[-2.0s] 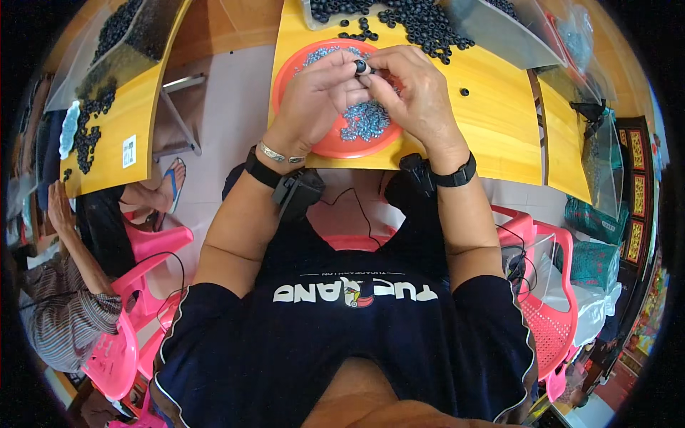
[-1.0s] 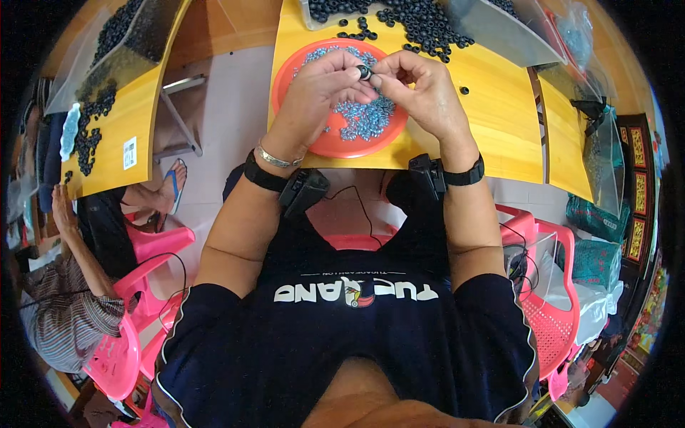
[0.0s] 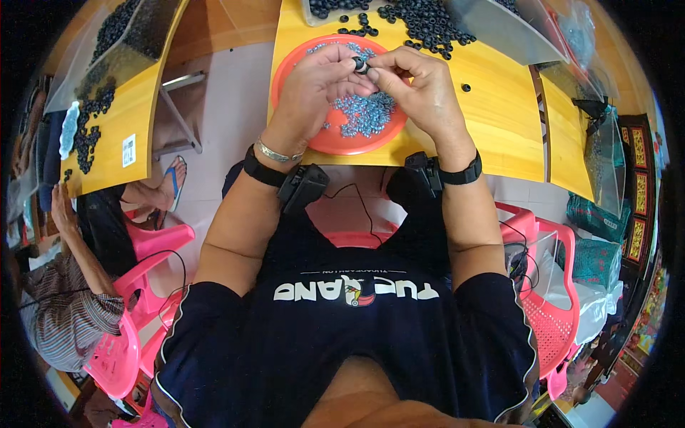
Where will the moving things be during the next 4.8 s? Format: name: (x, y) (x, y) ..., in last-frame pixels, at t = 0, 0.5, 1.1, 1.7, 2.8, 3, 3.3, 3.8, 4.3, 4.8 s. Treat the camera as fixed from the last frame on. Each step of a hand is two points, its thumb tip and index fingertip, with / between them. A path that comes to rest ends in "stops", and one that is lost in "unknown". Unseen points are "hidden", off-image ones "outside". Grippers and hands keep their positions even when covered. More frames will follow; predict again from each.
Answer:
black plastic toy wheel: (360, 64) (363, 70) (358, 65) (362, 68) (375, 72) (376, 73) (378, 78) (379, 82) (373, 71) (365, 62)
small dark wheel insert: hidden hidden hidden hidden (388, 68) (386, 72) (386, 75) (386, 80) (379, 68) (371, 56)
left hand: (348, 60)/(364, 65) (352, 64)/(367, 69) (347, 60)/(363, 64) (351, 62)/(365, 64) (368, 71)/(379, 75) (369, 75)/(376, 76) (372, 82)/(372, 82) (371, 86)/(369, 87) (363, 74)/(368, 76) (356, 64)/(368, 63)
right hand: (375, 75)/(374, 66) (376, 80)/(376, 77) (373, 76)/(373, 67) (376, 74)/(378, 69) (393, 75)/(394, 69) (393, 78)/(394, 71) (393, 83)/(395, 75) (395, 87)/(396, 77) (385, 80)/(382, 63) (376, 74)/(372, 53)

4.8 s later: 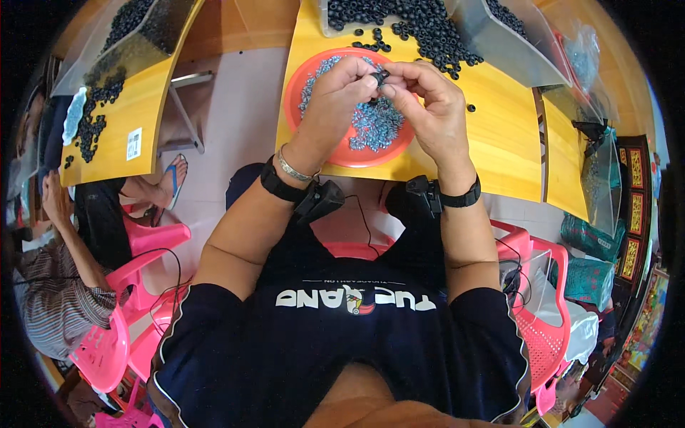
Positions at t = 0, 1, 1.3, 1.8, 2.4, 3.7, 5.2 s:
small dark wheel insert: (385, 73) (400, 77) (402, 76) (394, 82) hidden hidden hidden
left hand: (371, 79)/(382, 79) (375, 82)/(388, 84) (377, 82)/(387, 82) (382, 88)/(383, 89) (369, 78)/(380, 81) (369, 79)/(387, 77) (364, 78)/(382, 82)
right hand: (389, 91)/(387, 70) (400, 86)/(402, 68) (406, 86)/(404, 69) (400, 88)/(394, 76) (379, 96)/(382, 66) (379, 95)/(378, 67) (378, 93)/(377, 71)

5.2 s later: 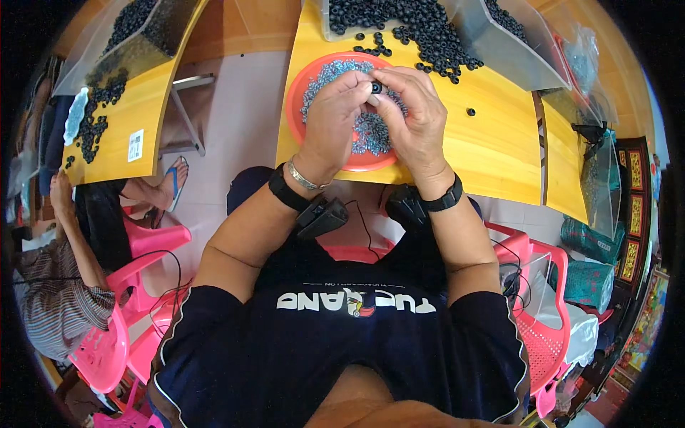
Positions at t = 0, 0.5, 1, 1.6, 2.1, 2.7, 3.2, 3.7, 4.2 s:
black plastic toy wheel: (376, 88) (374, 87) (379, 88) (377, 94) (380, 90) (459, 53) (470, 63) (517, 6) hidden
left hand: (364, 82)/(382, 86) (362, 81)/(382, 86) (369, 85)/(380, 87) (368, 92)/(367, 104) (367, 86)/(374, 97) (370, 85)/(378, 96) stops
right hand: (378, 97)/(377, 75) (375, 95)/(375, 77) (381, 97)/(388, 80) (378, 102)/(382, 86) (384, 96)/(384, 78) (455, 66)/(461, 39) (480, 73)/(461, 45) (521, 13)/(511, 0) (444, 49)/(440, 42)

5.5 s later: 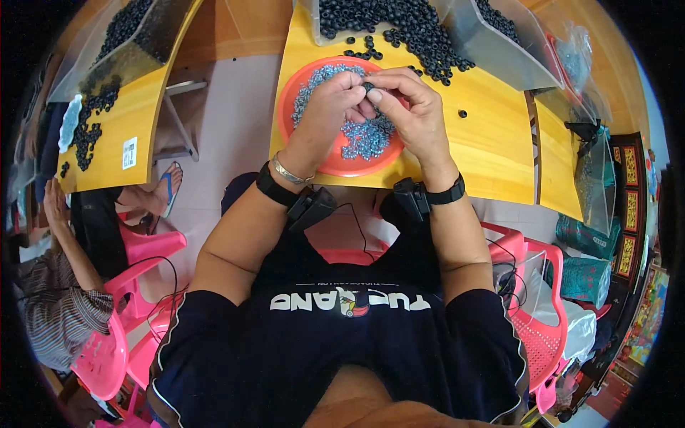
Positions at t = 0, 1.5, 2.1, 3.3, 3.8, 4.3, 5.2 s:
black plastic toy wheel: (367, 88) (366, 97) (373, 94) (355, 79) (344, 69) stops
left hand: (362, 86)/(370, 95) (359, 93)/(361, 101) (365, 97)/(360, 96) (345, 75)/(357, 85) (334, 68)/(346, 78) (332, 68)/(345, 78) (327, 67)/(346, 76)
right hand: (374, 96)/(368, 83) (374, 103)/(374, 95) (379, 101)/(376, 91) (369, 136)/(369, 127) (369, 131)/(368, 124) (365, 130)/(365, 124) (369, 137)/(366, 129)

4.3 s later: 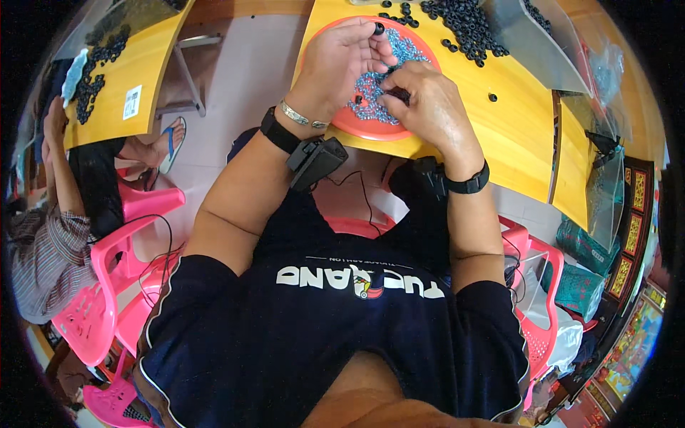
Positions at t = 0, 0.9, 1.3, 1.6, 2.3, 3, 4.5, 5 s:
black plastic toy wheel: (378, 28) (376, 28) (377, 29) (378, 29) (380, 32) (394, 45) (398, 46) (401, 51)
small blue-grey wheel insert: hidden hidden hidden hidden (404, 61) (418, 53) (408, 52) (408, 53)
left hand: (367, 25)/(379, 37) (361, 24)/(380, 36) (368, 26)/(378, 38) (364, 23)/(381, 37) (369, 29)/(381, 41) (386, 39)/(395, 50) (384, 41)/(397, 51) (393, 44)/(403, 55)
right hand: (392, 94)/(394, 89) (396, 103)/(394, 94) (396, 96)/(399, 92) (390, 99)/(390, 94) (416, 65)/(405, 53) (427, 58)/(419, 49) (415, 61)/(417, 54) (412, 63)/(414, 55)

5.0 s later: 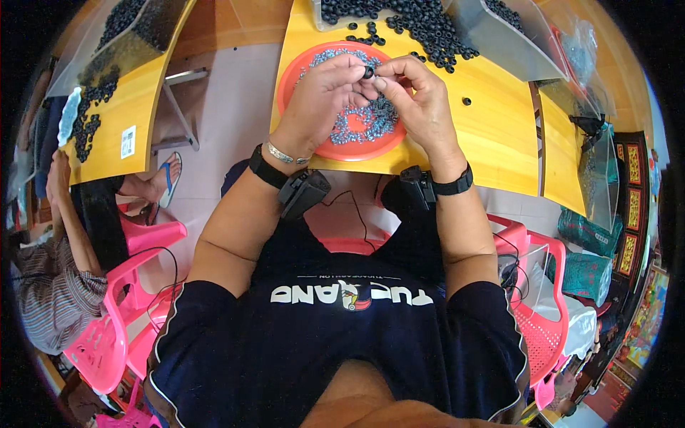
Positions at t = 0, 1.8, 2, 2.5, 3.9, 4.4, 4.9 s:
black plastic toy wheel: (367, 72) (342, 53) (341, 53) (342, 54) (372, 74) stops
left hand: (358, 66)/(369, 75) (328, 47)/(341, 57) (327, 47)/(341, 57) (331, 52)/(344, 61) (363, 71)/(377, 76) (363, 71)/(375, 80) (362, 69)/(373, 74)
right hand: (380, 81)/(381, 74) (371, 95)/(381, 94) (365, 120)/(366, 114) (363, 113)/(364, 108) (387, 78)/(387, 69) (380, 81)/(381, 71) (380, 82)/(381, 66)

